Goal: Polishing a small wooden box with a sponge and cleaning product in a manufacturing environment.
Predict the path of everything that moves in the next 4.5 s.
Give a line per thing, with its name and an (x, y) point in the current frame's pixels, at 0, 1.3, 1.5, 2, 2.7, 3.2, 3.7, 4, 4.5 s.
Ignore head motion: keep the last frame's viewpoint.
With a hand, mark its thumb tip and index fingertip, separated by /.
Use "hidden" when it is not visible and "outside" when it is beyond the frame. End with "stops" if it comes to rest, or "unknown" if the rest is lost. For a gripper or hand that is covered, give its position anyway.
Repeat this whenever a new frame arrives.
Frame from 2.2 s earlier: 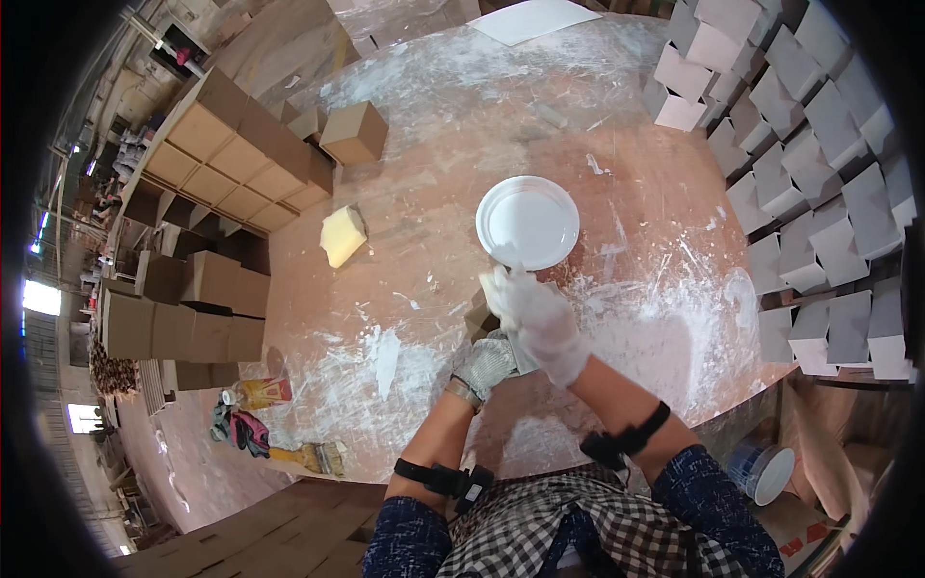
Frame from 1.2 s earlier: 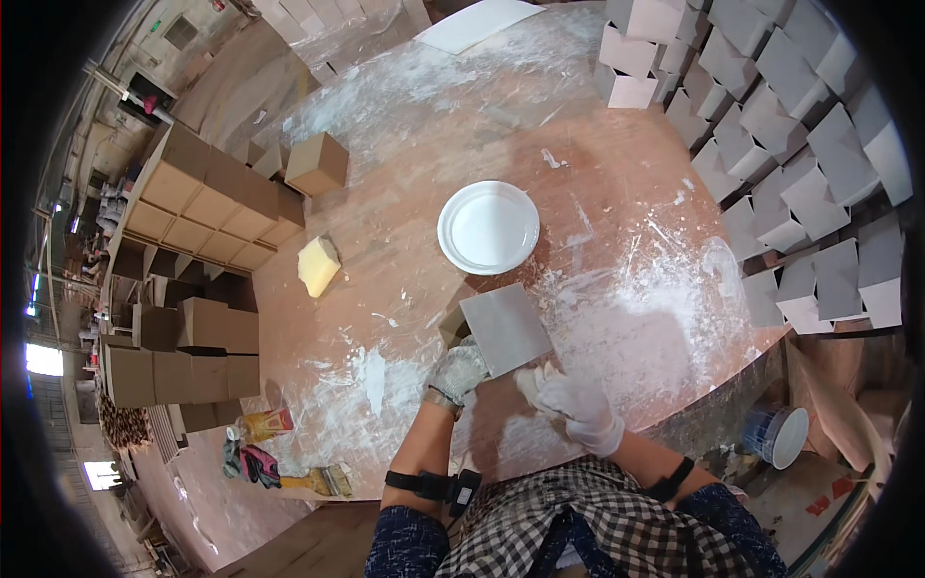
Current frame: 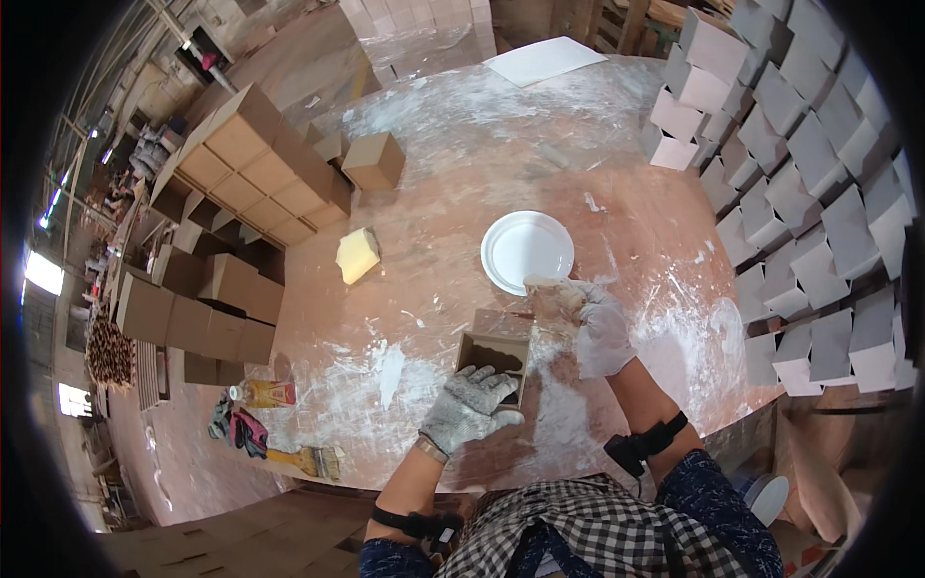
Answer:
worn white-stained sponge: (554, 299) (525, 336) (529, 351) (540, 328) (538, 412) (559, 278) (552, 265) (559, 265) (527, 370)
left hand: (514, 409)/(512, 385) (490, 405)/(482, 390) (490, 404)/(481, 393) (492, 404)/(481, 394) (493, 405)/(480, 391) (481, 386)/(481, 380) (480, 418)/(474, 390) (482, 412)/(479, 390) (495, 404)/(494, 390)
right hand: (569, 308)/(554, 280) (533, 352)/(520, 344) (534, 372)/(528, 358) (551, 325)/(547, 315) (546, 417)/(538, 402) (553, 276)/(548, 279) (544, 257)/(548, 260) (554, 253)/(552, 262) (541, 371)/(527, 378)

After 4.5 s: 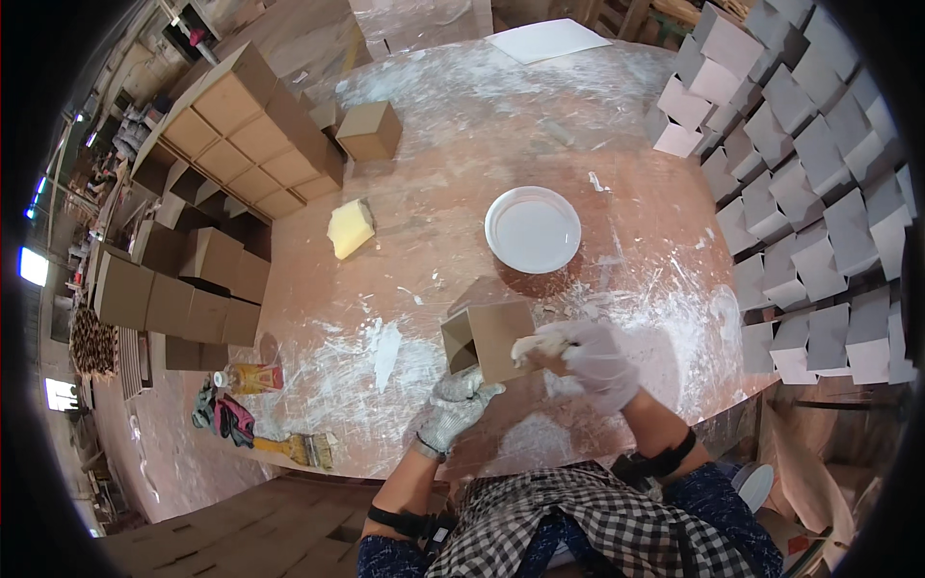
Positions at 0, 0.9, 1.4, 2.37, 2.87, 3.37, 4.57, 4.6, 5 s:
worn white-stained sponge: (538, 350) (528, 342) (529, 322) (500, 389) (496, 361) (491, 346) (529, 307) (517, 310) (497, 353)
right hand: (552, 351)/(538, 359) (534, 349)/(519, 327) (536, 346)/(528, 321) (505, 373)/(494, 370) (491, 364)/(483, 348) (497, 356)/(483, 340) (538, 336)/(530, 307) (526, 334)/(517, 304) (498, 348)/(479, 339)

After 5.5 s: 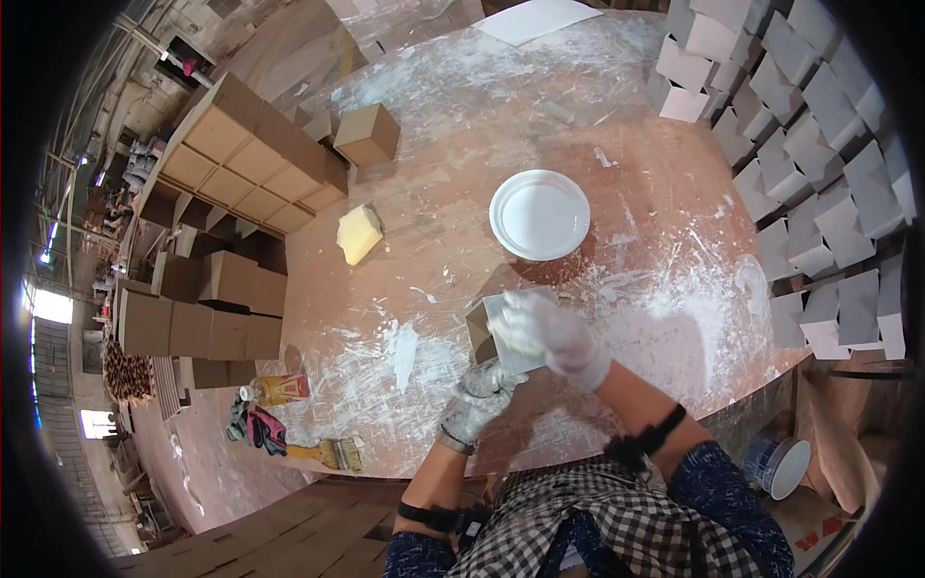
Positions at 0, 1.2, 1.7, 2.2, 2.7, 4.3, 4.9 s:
small open wooden box: (507, 327) (512, 329) (516, 326) (517, 326) (515, 323) (521, 326) (529, 320)
worn white-stained sponge: (513, 332) (537, 320) (546, 334) (535, 337) (512, 320) (523, 297) (602, 337)
left hand: (520, 378)/(519, 367) (522, 378)/(520, 365) (521, 374)/(523, 365) (520, 374)/(523, 363) (529, 376)/(527, 361) (530, 368)/(530, 357) (537, 373)/(538, 360)
right hand: (516, 344)/(497, 334) (546, 353)/(541, 322) (559, 345)/(545, 325) (540, 358)/(528, 352) (521, 342)/(501, 322) (535, 314)/(524, 300) (615, 340)/(604, 328)

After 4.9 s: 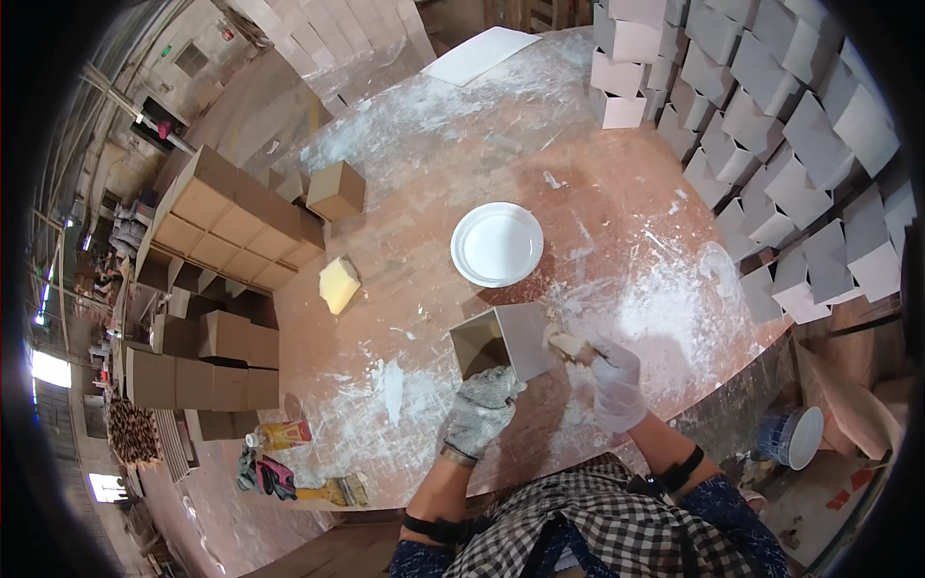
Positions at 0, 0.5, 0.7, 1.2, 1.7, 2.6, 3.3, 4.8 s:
small open wooden box: (500, 342) (503, 352) (492, 346) (502, 347) (503, 345) (501, 350) (508, 349) (514, 371)
worn white-stained sponge: (568, 347) (540, 387) (556, 410) (514, 309) (551, 395) (585, 357) (548, 391) (585, 362)
left hand: (515, 389)/(515, 378) (515, 391)/(511, 382) (507, 387)/(503, 380) (493, 392)/(496, 374) (493, 391)/(497, 374) (547, 368)/(528, 356) (520, 398)/(521, 381) (509, 388)/(518, 364)
right hand: (581, 347)/(569, 338) (552, 397)/(545, 398) (569, 414)/(554, 403) (526, 318)/(518, 312) (564, 403)/(555, 394) (600, 360)/(593, 347) (550, 400)/(559, 404) (574, 361)/(570, 353)

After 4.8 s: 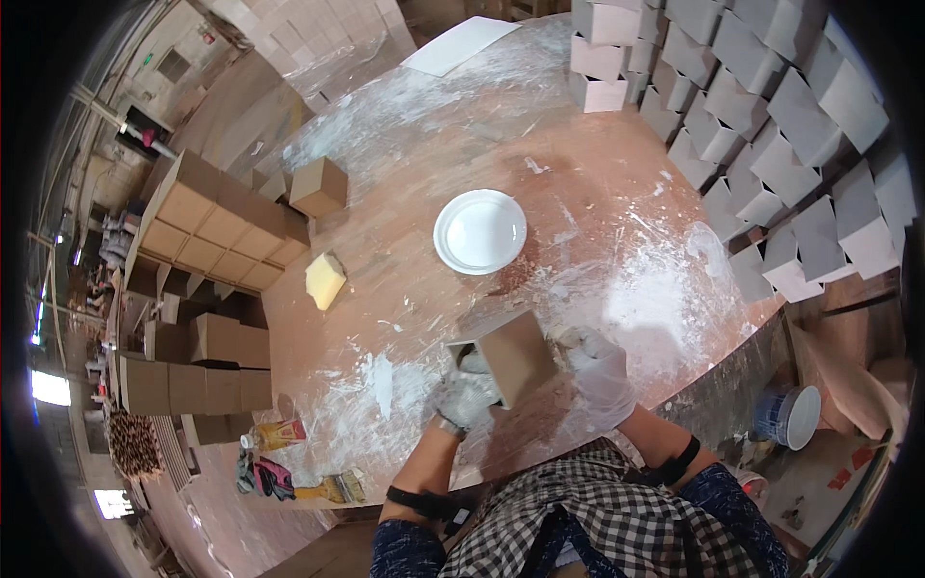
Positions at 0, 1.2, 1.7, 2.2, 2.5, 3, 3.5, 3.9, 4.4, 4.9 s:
small open wooden box: (503, 358) (508, 346) (506, 342) (507, 340) (509, 340) (506, 341) (508, 339) (508, 340) (516, 333) (515, 335)
worn white-stained sponge: (574, 347) (532, 345) (514, 297) (534, 322) (534, 293) (523, 289) (518, 325) (516, 315) (514, 354) (520, 361)
left hand: (499, 376)/(506, 352) (505, 376)/(504, 366) (518, 363)/(519, 348) (516, 362)/(512, 347) (513, 358)/(511, 347) (517, 360)/(516, 347) (521, 357)/(517, 342) (523, 355)/(526, 340) (535, 362)/(518, 333) (524, 352)/(528, 338)
right hand: (562, 346)/(558, 338) (543, 376)/(532, 357) (528, 325)/(513, 306) (551, 335)/(537, 326) (547, 313)/(529, 294) (531, 316)/(516, 301) (523, 354)/(507, 344) (515, 343)/(491, 320) (517, 377)/(496, 357) (532, 373)/(512, 351)

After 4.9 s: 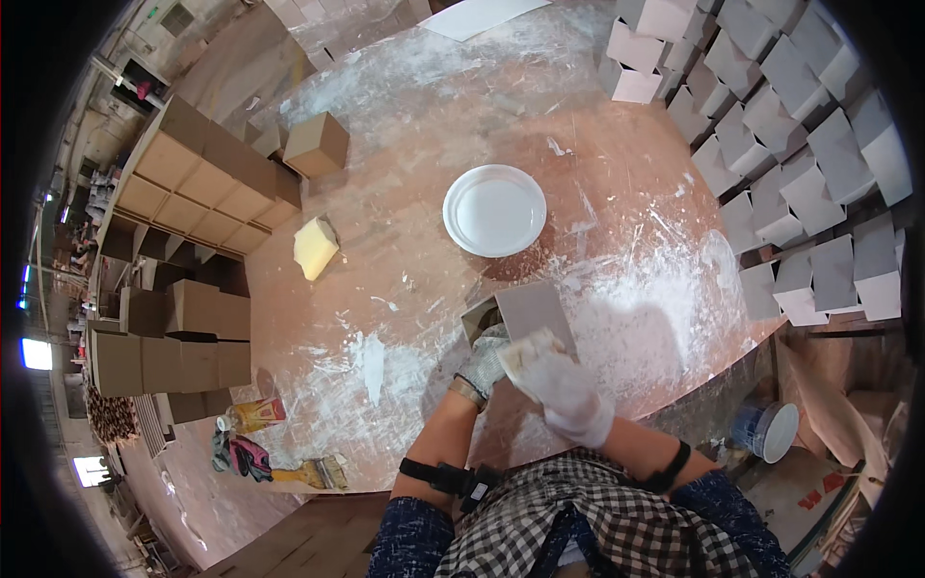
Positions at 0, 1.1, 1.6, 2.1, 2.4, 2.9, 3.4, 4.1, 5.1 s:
small open wooden box: (519, 324) (498, 325) (483, 323) (483, 325) (489, 322) (488, 322) (500, 313) (502, 311) (510, 376)
worn white-stained sponge: (528, 355) (589, 339) (537, 352) (541, 298) (564, 369) (508, 301) (555, 374) (538, 398) (554, 395)
left hand: (528, 343)/(532, 328) (499, 346)/(501, 327) (488, 346)/(493, 326) (488, 344)/(494, 321) (489, 345)/(496, 320) (501, 341)/(508, 315) (501, 340)/(508, 315) (495, 334)/(502, 314) (508, 395)/(512, 373)
right hand: (539, 369)/(519, 344) (604, 352)/(601, 319) (537, 363)/(524, 351) (551, 314)/(542, 290) (560, 386)/(552, 366) (515, 322)/(501, 311) (565, 390)/(557, 364) (547, 415)/(536, 404) (551, 413)/(539, 390)

